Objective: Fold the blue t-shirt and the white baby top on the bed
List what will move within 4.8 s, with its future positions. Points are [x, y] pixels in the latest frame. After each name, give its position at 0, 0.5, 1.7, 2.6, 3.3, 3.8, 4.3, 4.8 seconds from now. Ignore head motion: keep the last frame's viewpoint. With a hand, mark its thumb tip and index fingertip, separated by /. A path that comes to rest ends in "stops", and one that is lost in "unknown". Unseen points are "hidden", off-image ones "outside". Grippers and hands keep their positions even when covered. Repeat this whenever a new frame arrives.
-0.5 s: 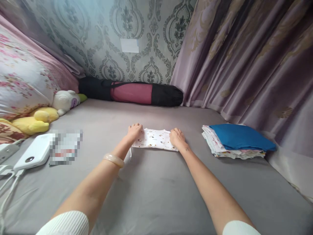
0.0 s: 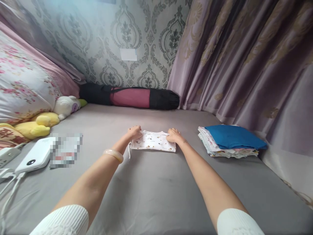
left hand: [139, 135]/[141, 132] [140, 132]/[142, 132] [133, 137]/[141, 134] [143, 137]/[148, 133] [151, 140]/[152, 134] [151, 140]/[145, 133] [144, 138]/[141, 133] [141, 136]/[138, 130]
right hand: [169, 137]/[168, 134] [172, 137]/[169, 137] [176, 141]/[170, 139] [162, 139]/[158, 135] [153, 141]/[153, 134] [158, 139]/[159, 133] [162, 139]/[165, 134] [165, 139]/[167, 132]

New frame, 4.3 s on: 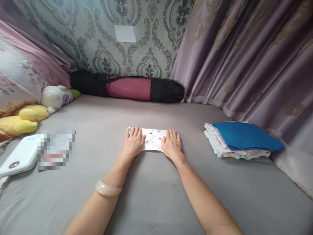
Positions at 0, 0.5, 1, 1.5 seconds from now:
right hand: [165, 137]/[168, 131] [168, 137]/[171, 128] [167, 137]/[170, 130] [159, 139]/[161, 131]

